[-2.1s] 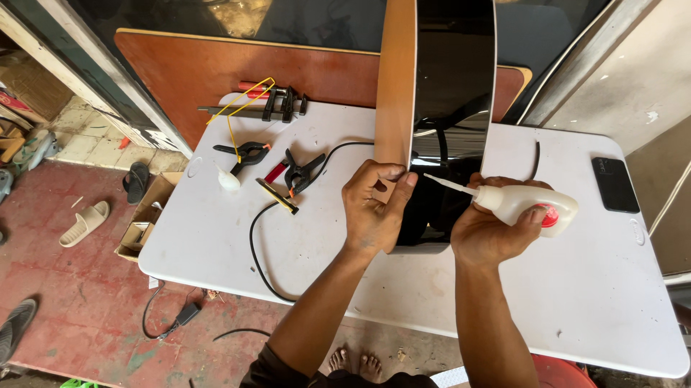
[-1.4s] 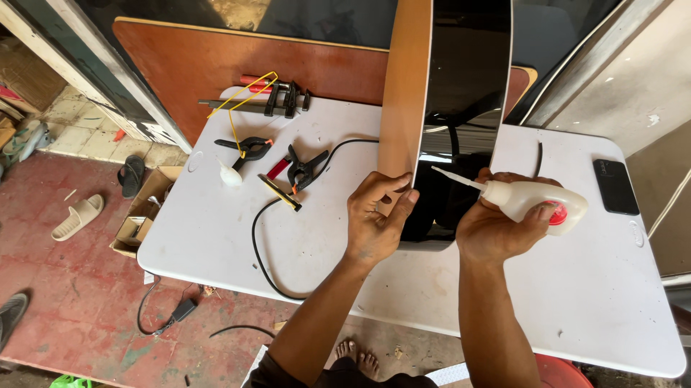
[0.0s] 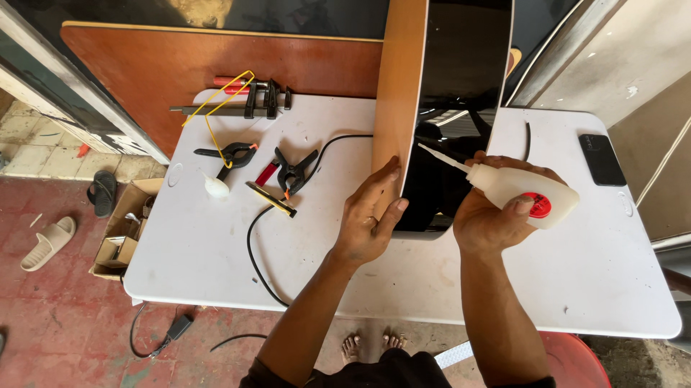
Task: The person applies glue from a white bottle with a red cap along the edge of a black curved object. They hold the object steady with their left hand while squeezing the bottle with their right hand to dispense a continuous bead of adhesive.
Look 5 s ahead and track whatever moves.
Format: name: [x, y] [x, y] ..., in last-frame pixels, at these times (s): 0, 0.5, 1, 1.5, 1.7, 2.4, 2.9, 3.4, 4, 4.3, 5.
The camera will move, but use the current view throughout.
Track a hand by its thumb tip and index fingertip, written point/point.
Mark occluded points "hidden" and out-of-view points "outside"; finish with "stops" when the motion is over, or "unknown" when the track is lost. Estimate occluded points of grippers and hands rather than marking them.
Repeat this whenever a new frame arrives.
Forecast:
white glue bottle with red label: [524, 195] [506, 196] [508, 191] [530, 201] [556, 214] [504, 244] [506, 239] [508, 238] [505, 238] [520, 238] [536, 232]
black and tan guitar body: [443, 113] [444, 109] [446, 99] [453, 105] [462, 114] [458, 111] stops
left hand: [404, 201]/[398, 169] [407, 176]/[398, 146] [413, 178]/[406, 142] [421, 196]/[411, 157] [442, 209]/[427, 158] [424, 223]/[441, 118] [421, 223]/[443, 121] [418, 220]/[444, 120] [418, 222]/[443, 120] [418, 225]/[444, 122] [435, 161]/[441, 126]
right hand: [524, 196]/[539, 169] [502, 203]/[520, 178] [507, 208]/[521, 178] [537, 218]/[544, 178] [560, 235]/[577, 192] [481, 253]/[521, 230] [485, 237]/[515, 227] [492, 237]/[525, 223] [489, 242]/[517, 220] [511, 244]/[538, 224] [536, 237]/[556, 213]

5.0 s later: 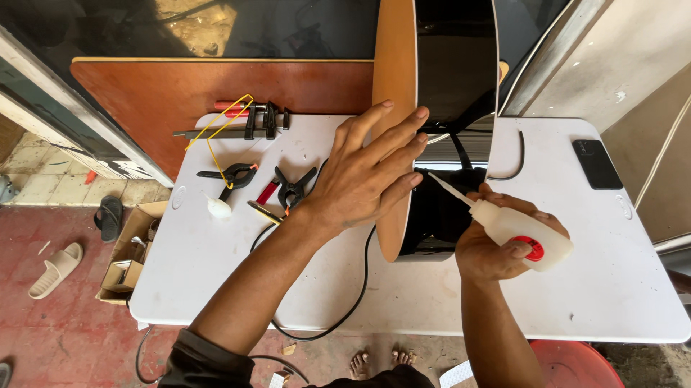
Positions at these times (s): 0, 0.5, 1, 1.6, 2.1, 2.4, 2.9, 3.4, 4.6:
left hand: [421, 172]/[424, 139] [417, 186]/[425, 137] [421, 192]/[425, 140] [415, 183]/[421, 129] [423, 211]/[423, 137] [411, 209]/[422, 136] [418, 196]/[422, 133] [419, 186]/[421, 138] [415, 207]/[420, 137]
right hand: [522, 241]/[541, 216] [517, 242]/[538, 214] [517, 243]/[536, 214] [519, 243]/[535, 214] [516, 246]/[533, 218] [512, 245]/[530, 218] [516, 251]/[533, 220] [515, 249]/[532, 221] [512, 251]/[526, 224]

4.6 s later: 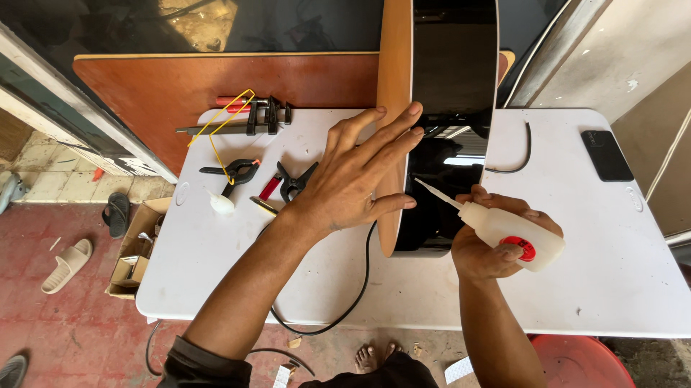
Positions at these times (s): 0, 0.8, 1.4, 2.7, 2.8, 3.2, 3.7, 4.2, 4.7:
white glue bottle with red label: [513, 236] [517, 230] [506, 239] [508, 259] [509, 255] [504, 254] [500, 248] stops
left hand: [416, 203]/[420, 131] [407, 239]/[404, 226] [407, 226]/[397, 188] [409, 225]/[397, 175] [405, 230]/[397, 181] [401, 230]/[394, 183] [399, 225]/[395, 181] stops
right hand: [515, 247]/[531, 220] [523, 240]/[536, 211] [520, 259]/[522, 220] [498, 285]/[525, 249] [501, 283]/[525, 246] [496, 280]/[520, 243] [496, 269]/[517, 237] [498, 265]/[518, 234] [502, 261]/[518, 230]

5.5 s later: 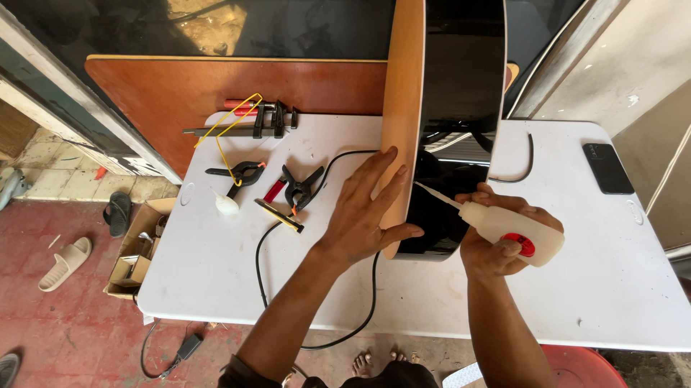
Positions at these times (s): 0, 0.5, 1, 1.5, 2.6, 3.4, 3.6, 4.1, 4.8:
white glue bottle with red label: [513, 233] [512, 229] [511, 229] [520, 223] [531, 218] [536, 212] [530, 216] [519, 224] [516, 221]
left hand: [426, 227]/[411, 165] [430, 242]/[428, 155] [432, 242]/[436, 148] [436, 238]/[437, 141] [434, 228]/[428, 175] [435, 220]/[425, 178] [434, 222]/[420, 178] [436, 228]/[433, 160] [436, 226]/[433, 153]
right hand: [516, 249]/[530, 215] [514, 245]/[528, 211] [514, 241]/[525, 212] [523, 237]/[533, 206] [540, 227]/[537, 195] [550, 222]/[540, 189] [545, 226]/[538, 193] [528, 233]/[532, 203] [523, 230]/[526, 199]

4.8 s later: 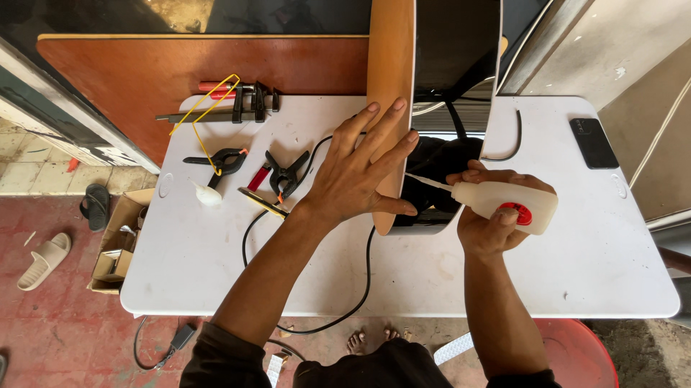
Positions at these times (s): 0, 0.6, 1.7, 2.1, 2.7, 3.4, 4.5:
white glue bottle with red label: [507, 206] [511, 203] [518, 199] [504, 204] [509, 202] [530, 190] [524, 193]
left hand: [425, 213]/[421, 137] [425, 213]/[421, 135] [414, 206]/[416, 133] [411, 195]/[417, 130] [414, 211]/[415, 128] [410, 189]/[415, 127] [400, 216]/[415, 127]
right hand: [514, 215]/[517, 182] [518, 209]/[518, 180] [523, 204]/[526, 172] [506, 205]/[514, 178] [514, 202]/[515, 173] [557, 198]/[537, 164] [549, 201]/[530, 170]

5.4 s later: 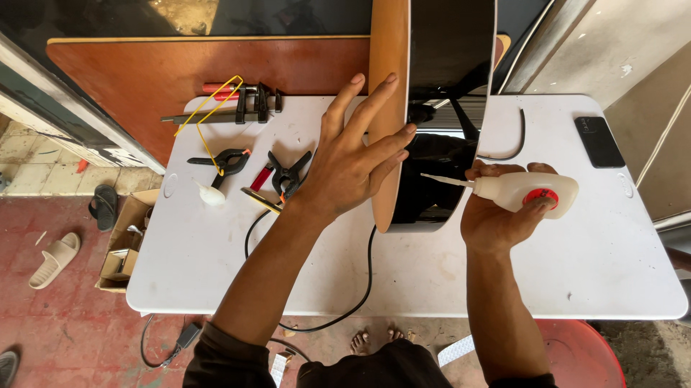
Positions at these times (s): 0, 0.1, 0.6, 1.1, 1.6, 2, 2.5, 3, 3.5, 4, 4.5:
white glue bottle with red label: [526, 194] [526, 194] [513, 192] [523, 188] [534, 207] [531, 213] [532, 206] [510, 219] [508, 217] [505, 216] [510, 213]
left hand: [407, 146]/[414, 132] [405, 143]/[412, 133] [405, 203]/[399, 144] [405, 192]/[399, 146] [415, 197]/[401, 151] [411, 200]/[400, 153] [407, 202]/[399, 157] [405, 198]/[402, 164] [405, 197]/[401, 163] [404, 195]/[399, 159] [403, 194]/[397, 158]
right hand: [552, 200]/[530, 170] [548, 203]/[533, 171] [539, 203]/[520, 168] [553, 199]/[528, 160] [555, 218]/[545, 180] [551, 225]/[538, 189] [551, 213]/[543, 179] [525, 237]/[524, 199] [514, 239]/[522, 204] [506, 229]/[518, 200] [517, 221]/[526, 199]

